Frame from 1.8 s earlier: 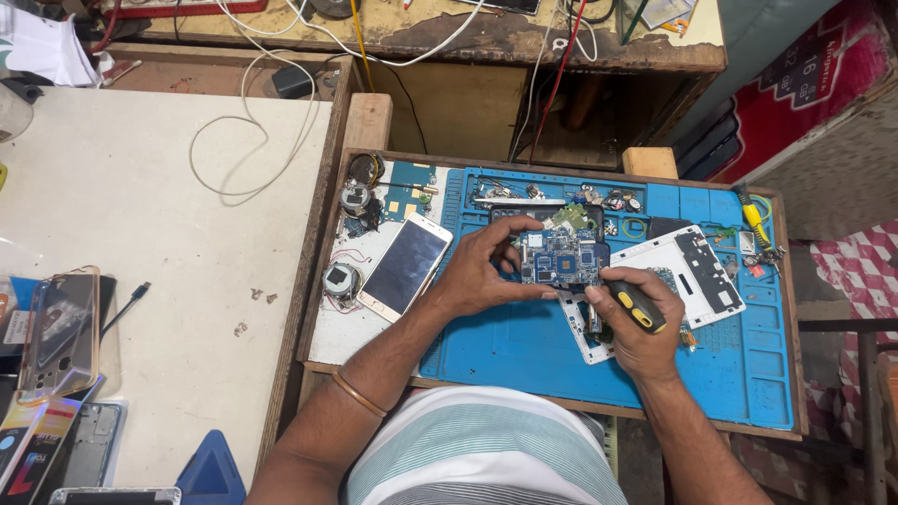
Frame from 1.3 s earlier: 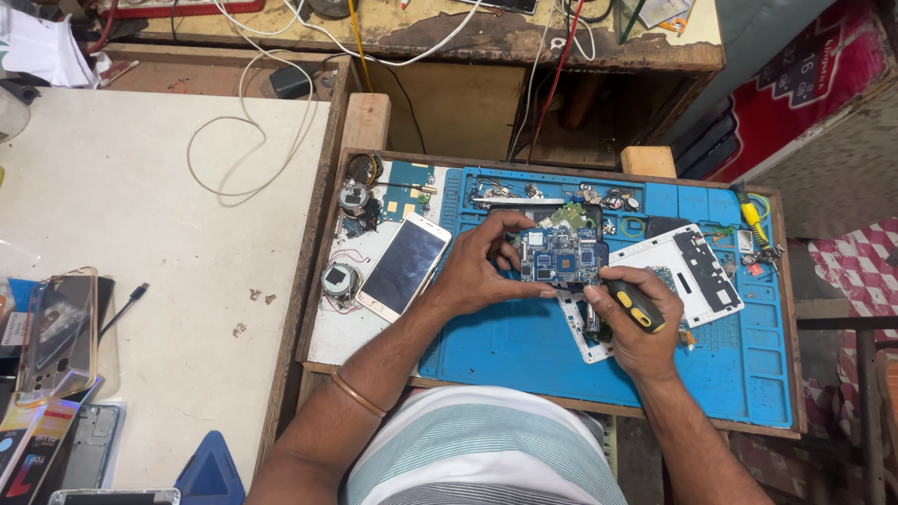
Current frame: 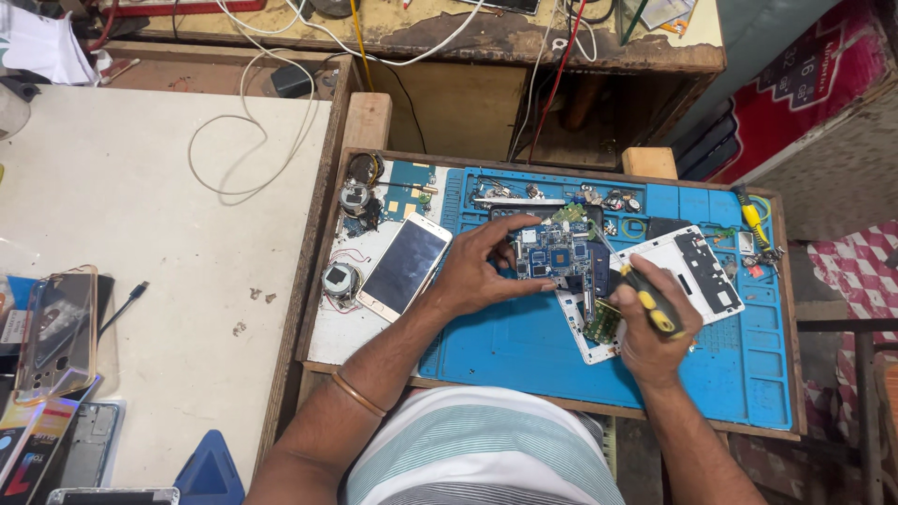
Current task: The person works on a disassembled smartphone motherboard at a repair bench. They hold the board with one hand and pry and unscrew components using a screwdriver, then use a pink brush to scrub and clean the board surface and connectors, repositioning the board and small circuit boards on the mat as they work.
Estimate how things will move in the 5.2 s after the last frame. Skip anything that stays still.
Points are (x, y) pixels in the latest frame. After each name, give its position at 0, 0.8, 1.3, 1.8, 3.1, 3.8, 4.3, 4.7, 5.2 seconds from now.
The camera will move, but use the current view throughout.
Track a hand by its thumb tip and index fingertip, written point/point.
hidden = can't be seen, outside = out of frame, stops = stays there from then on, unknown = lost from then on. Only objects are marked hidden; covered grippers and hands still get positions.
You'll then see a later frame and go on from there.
black and yellow screwdriver: (641, 289) (584, 314) (588, 311) (645, 292) (624, 301) stops
left hand: (546, 293)/(538, 224) (550, 302)/(550, 233) (548, 301)/(546, 230) (544, 283)/(534, 215) (547, 308)/(552, 233) (522, 244)/(536, 229) (522, 246)/(533, 234) stops
right hand: (622, 292)/(633, 263) (566, 320)/(573, 287) (569, 319)/(572, 288) (627, 289)/(629, 264) (593, 294)/(593, 276) stops

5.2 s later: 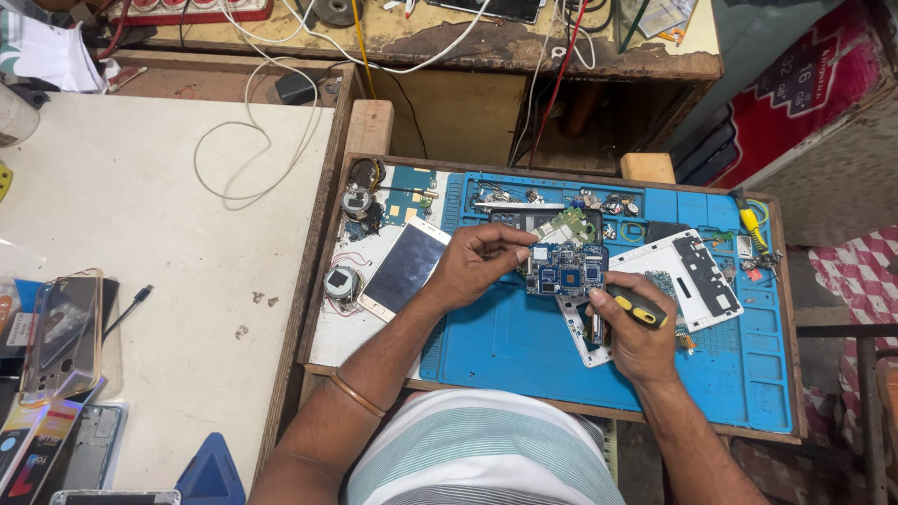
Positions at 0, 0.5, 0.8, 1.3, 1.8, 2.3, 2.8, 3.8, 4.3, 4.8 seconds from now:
blue smartphone motherboard: (565, 271) (566, 268) (570, 265) (571, 264) (570, 266) (568, 267) (568, 267) (557, 262) (547, 240) (477, 178)
black and yellow screwdriver: (629, 302) (631, 300) (633, 298) (636, 297) (634, 298) (633, 299) (633, 299) (627, 302) (639, 304) (543, 334)
left hand: (523, 256)/(532, 243) (524, 254)/(534, 239) (539, 280)/(540, 234) (545, 309)/(544, 229) (545, 306)/(543, 232) (544, 309)/(541, 236) (543, 310)/(540, 236) (541, 297)/(536, 230) (537, 272)/(520, 209) (485, 209)/(444, 171)
right hand: (598, 297)/(597, 280) (599, 294)/(600, 276) (602, 293)/(604, 274) (607, 290)/(606, 273) (604, 292)/(604, 275) (602, 292)/(602, 275) (602, 294)/(601, 275) (598, 296)/(595, 281) (622, 305)/(643, 267) (526, 351)/(523, 323)

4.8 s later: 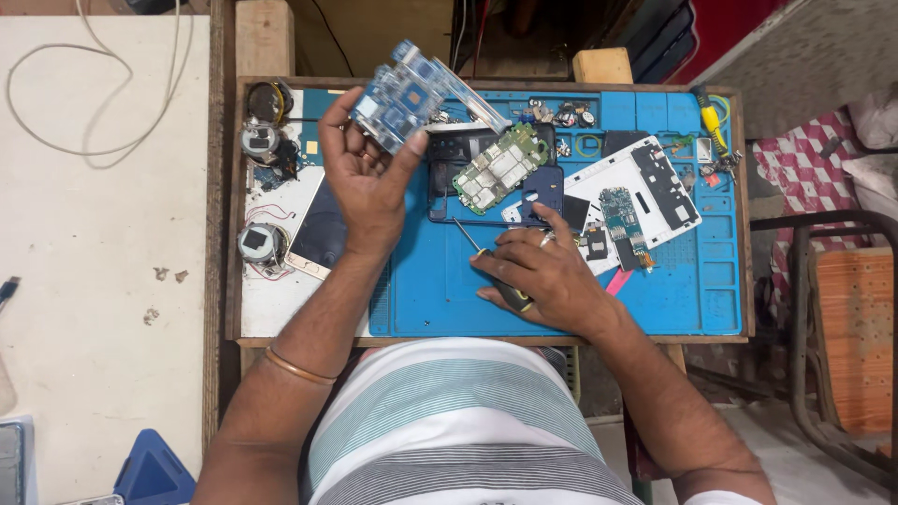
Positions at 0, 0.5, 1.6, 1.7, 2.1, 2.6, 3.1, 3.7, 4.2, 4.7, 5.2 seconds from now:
blue smartphone motherboard: (403, 100) (501, 168) (468, 137) (470, 141) (475, 144) (480, 145) (485, 150) (501, 181) (506, 184) stops
black and yellow screwdriver: (498, 275) (491, 292) (423, 289) stops
pink brush: (617, 282) (617, 282) (617, 282) (617, 282) (622, 280) (707, 282) (815, 222) (540, 204) (536, 211) (532, 216) (526, 226)
left hand: (418, 139)/(361, 94) (487, 211)/(455, 136) (470, 180)/(428, 112) (474, 184)/(433, 117) (477, 185)/(439, 115) (483, 187)/(444, 116) (487, 193)/(451, 124) (502, 226)/(480, 152) stops
right hand: (482, 293)/(476, 264) (481, 305)/(466, 282) (585, 283)/(599, 269) (593, 293)/(615, 273) (606, 290)/(630, 261) (702, 299)/(718, 243) (816, 270)/(830, 243) (558, 244)/(563, 227) (553, 250)/(555, 218) (551, 251)/(550, 217) (547, 259)/(546, 227)

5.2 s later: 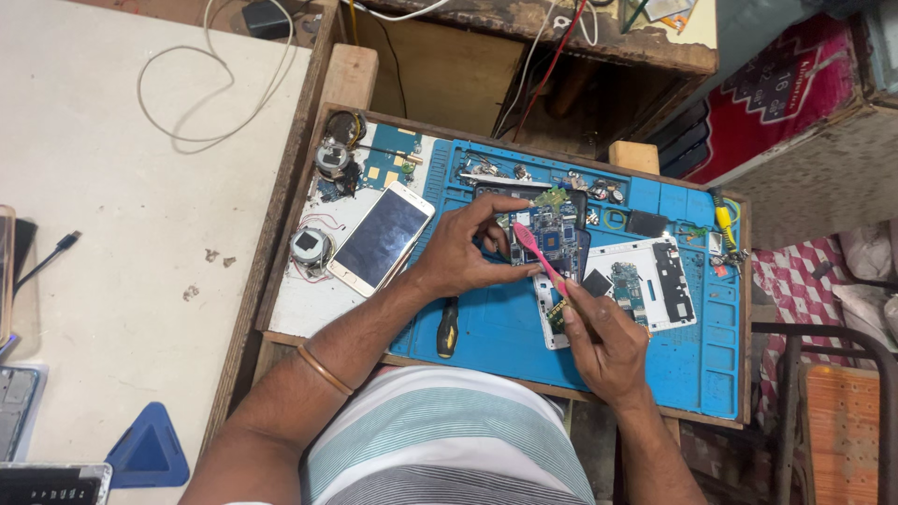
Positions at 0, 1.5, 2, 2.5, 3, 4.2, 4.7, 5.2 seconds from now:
blue smartphone motherboard: (544, 237) (514, 224) (501, 212) (508, 227) (516, 244) (540, 235) (541, 220) (543, 225)
pink brush: (554, 276) (568, 283) (575, 277) (572, 278) (576, 277) (548, 284) (553, 282) (568, 270)
left hand: (530, 277)/(526, 207) (508, 241)/(510, 185) (465, 205)/(496, 168) (482, 230)/(516, 186) (491, 245)/(525, 198) (524, 272)/(529, 204) (525, 258)/(519, 193) (529, 264)/(523, 198)
right hand: (568, 311)/(572, 281) (588, 306)/(587, 281) (591, 304)/(591, 280) (585, 305)/(589, 280) (588, 303)/(592, 279) (566, 312)/(567, 284) (568, 307)/(570, 282) (583, 300)/(586, 275)

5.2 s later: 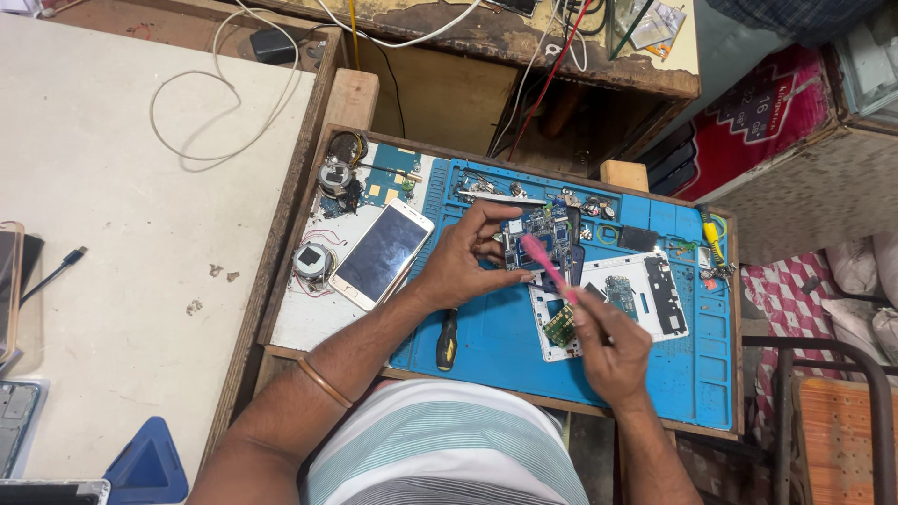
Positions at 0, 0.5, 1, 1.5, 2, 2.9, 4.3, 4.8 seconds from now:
blue smartphone motherboard: (539, 240) (538, 242) (539, 243) (538, 243) (551, 275) (553, 271) (543, 241) (532, 233)
pink brush: (563, 283) (563, 285) (579, 278) (578, 276) (607, 265) (593, 271) (590, 272) (604, 271)
left hand: (525, 277)/(519, 214) (525, 278)/(517, 215) (524, 279)/(517, 215) (525, 280)/(518, 216) (527, 308)/(543, 241) (528, 303)/(543, 234) (527, 277)/(521, 210) (523, 270)/(516, 203)
right hand: (578, 313)/(581, 288) (579, 313)/(582, 289) (591, 307)/(597, 283) (591, 306)/(595, 282) (599, 305)/(599, 282) (563, 331)/(582, 296) (573, 320)/(577, 303) (598, 308)/(611, 275)

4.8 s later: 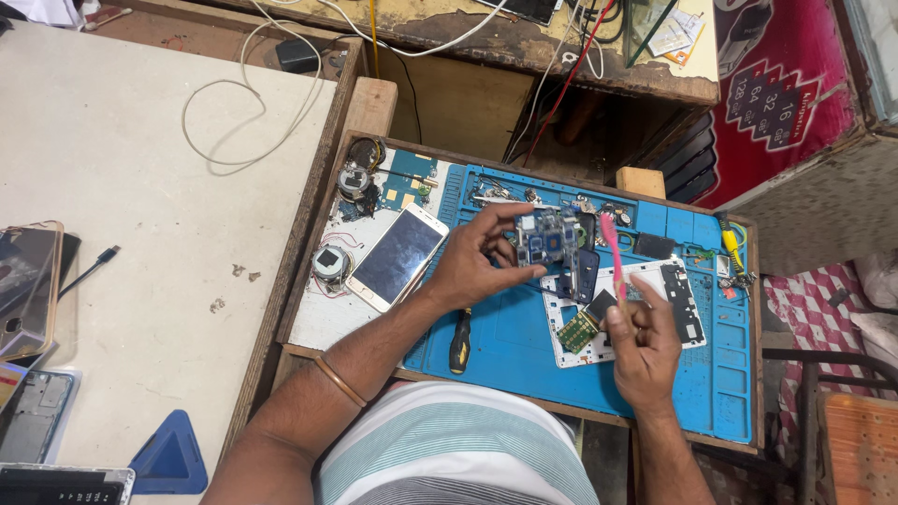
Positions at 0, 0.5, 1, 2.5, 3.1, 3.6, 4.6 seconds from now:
blue smartphone motherboard: (546, 238) (556, 261) (556, 261) (523, 242) (513, 238) (515, 241) (550, 275)
pink brush: (619, 278) (575, 292) (568, 296) (587, 295) (583, 293) (581, 293) (575, 303)
left hand: (537, 275)/(530, 208) (541, 296)/(548, 228) (539, 294)/(543, 229) (506, 237)/(523, 200) (494, 226)/(517, 196) (497, 232)/(519, 199) (532, 307)/(552, 242)
right hand: (613, 315)/(626, 282) (579, 324)/(589, 295) (574, 327)/(579, 297) (595, 321)/(601, 293) (592, 321)/(595, 294) (590, 322)/(593, 295) (588, 329)/(589, 304)

